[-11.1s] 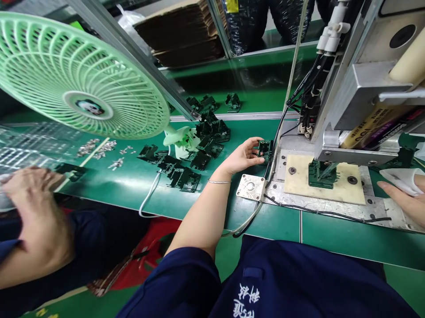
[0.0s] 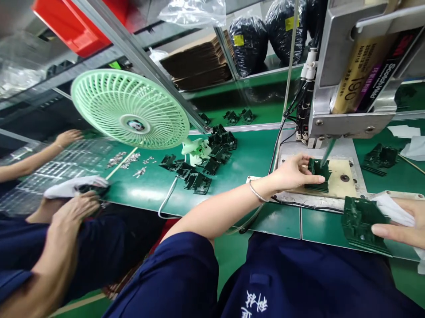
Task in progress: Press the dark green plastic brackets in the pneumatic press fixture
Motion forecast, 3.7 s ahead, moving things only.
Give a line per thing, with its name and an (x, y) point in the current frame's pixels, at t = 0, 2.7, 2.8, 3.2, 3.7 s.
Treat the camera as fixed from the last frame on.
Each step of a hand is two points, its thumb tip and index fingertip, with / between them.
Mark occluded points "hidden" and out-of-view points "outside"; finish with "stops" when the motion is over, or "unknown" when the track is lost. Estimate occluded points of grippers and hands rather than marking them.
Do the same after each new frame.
white wiping cloth: (394, 210) (371, 152) (374, 168) (380, 168) (385, 173)
dark green plastic bracket: hidden (250, 152) (253, 153) (258, 159) (261, 158)
left hand: (327, 183)/(314, 162) (256, 151)/(254, 143) (260, 151)/(257, 146) (265, 162)/(258, 148) (261, 166)/(260, 147)
right hand: (364, 222)/(390, 229) (365, 160)/(369, 173) (369, 167)/(368, 181) (374, 170)/(374, 182) (373, 177)/(368, 179)

